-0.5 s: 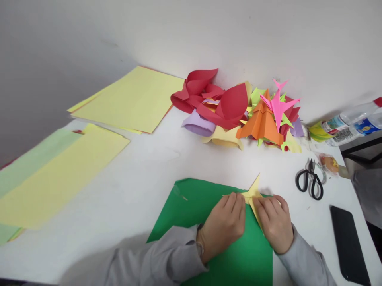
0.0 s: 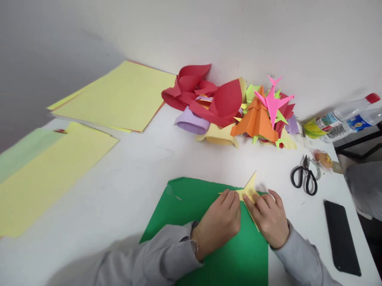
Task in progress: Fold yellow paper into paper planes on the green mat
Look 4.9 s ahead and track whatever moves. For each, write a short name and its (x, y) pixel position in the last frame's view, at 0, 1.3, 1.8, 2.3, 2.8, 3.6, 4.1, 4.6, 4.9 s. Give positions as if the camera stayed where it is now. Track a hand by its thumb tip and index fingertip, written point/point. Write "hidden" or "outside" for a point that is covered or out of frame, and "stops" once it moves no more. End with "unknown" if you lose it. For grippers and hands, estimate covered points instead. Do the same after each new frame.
left hand: (238, 209)/(240, 199) (233, 199)/(233, 199) (235, 204)/(233, 207) (234, 203)/(234, 201) (233, 201)/(231, 199) (221, 212)/(230, 196) (223, 215)/(232, 200) (229, 212)/(227, 198) (228, 212)/(226, 197)

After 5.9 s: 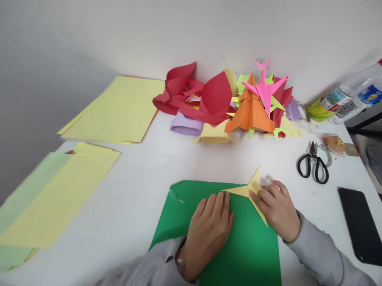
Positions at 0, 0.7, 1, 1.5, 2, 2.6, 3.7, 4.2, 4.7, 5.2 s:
left hand: (231, 209)/(228, 195) (232, 211)/(230, 197) (240, 223)/(239, 202) (240, 224)/(239, 199) (239, 222)/(238, 199) (241, 223)/(239, 197) (243, 222)/(242, 197) (245, 224)/(245, 198) (241, 220)/(244, 198) (245, 223)/(240, 196)

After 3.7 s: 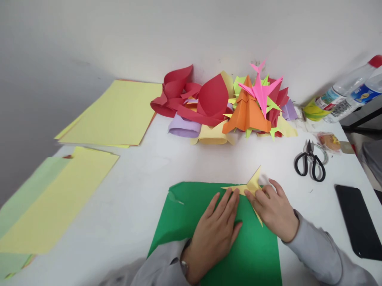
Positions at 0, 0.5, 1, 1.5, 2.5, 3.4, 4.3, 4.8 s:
left hand: (242, 222)/(240, 197) (244, 223)/(243, 198) (240, 220)/(243, 198) (244, 222)/(239, 196) (246, 217)/(241, 191) (240, 209)/(239, 190) (241, 210)/(254, 195) (243, 210)/(255, 196)
right hand: (253, 198)/(245, 192) (252, 199)/(245, 193) (252, 199)/(245, 193) (251, 199)/(245, 193) (251, 199)/(246, 191) (251, 197)/(248, 195) (266, 197)/(259, 196) (261, 198)/(257, 201)

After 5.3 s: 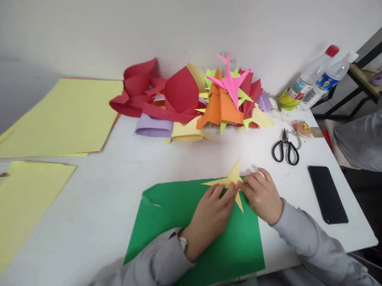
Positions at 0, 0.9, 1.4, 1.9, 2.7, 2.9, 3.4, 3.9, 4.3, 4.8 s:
left hand: (226, 203)/(238, 186) (226, 202)/(238, 186) (228, 202)/(239, 186) (227, 203)/(234, 192) (228, 206)/(233, 189) (228, 206)/(232, 190) (228, 204)/(232, 187) (215, 191)/(217, 186) (214, 185)/(215, 190) (232, 188)/(226, 180)
right hand: (245, 184)/(239, 185) (243, 185)/(242, 191) (247, 182)/(244, 189) (244, 185)/(239, 187) (237, 186)/(237, 191) (238, 186)/(237, 192) (237, 188)/(235, 192) (240, 185)/(232, 188) (240, 186)/(232, 188) (242, 185)/(234, 187)

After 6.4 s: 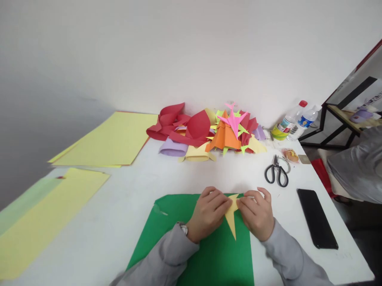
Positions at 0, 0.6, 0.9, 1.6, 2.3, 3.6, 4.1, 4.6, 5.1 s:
small yellow paper plane: (232, 207) (230, 207) (231, 202) (231, 205) (231, 198) stops
left hand: (227, 202)/(233, 206) (227, 207)/(234, 208) (226, 203)/(229, 206) (227, 209)/(225, 212) (224, 201)/(223, 208) (215, 197)/(213, 199) (212, 193)/(209, 196) (215, 195)/(212, 197) (239, 235)/(234, 212)
right hand: (242, 202)/(236, 206) (240, 205)/(233, 207) (240, 200)/(234, 201) (235, 208)/(231, 208) (234, 198)/(234, 202) (232, 198)/(238, 197) (235, 198)/(240, 199) stops

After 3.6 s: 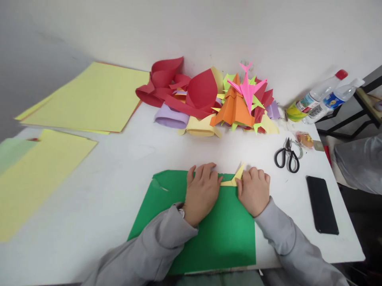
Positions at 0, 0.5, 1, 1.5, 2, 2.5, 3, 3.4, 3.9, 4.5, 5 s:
left hand: (220, 177)/(218, 178) (217, 173)/(214, 175) (220, 174)/(217, 177) (244, 216)/(240, 194) (245, 217)/(235, 186) (242, 210)/(232, 184) (241, 206)/(237, 183) stops
right hand: (238, 179)/(243, 179) (241, 179)/(246, 181) (241, 179)/(246, 180) (242, 179)/(246, 180) (241, 179)/(246, 181) (241, 179)/(246, 181) (246, 179)/(248, 184) (247, 182)/(249, 187) (248, 182)/(247, 185) (255, 194)/(245, 189) (260, 189)/(248, 187)

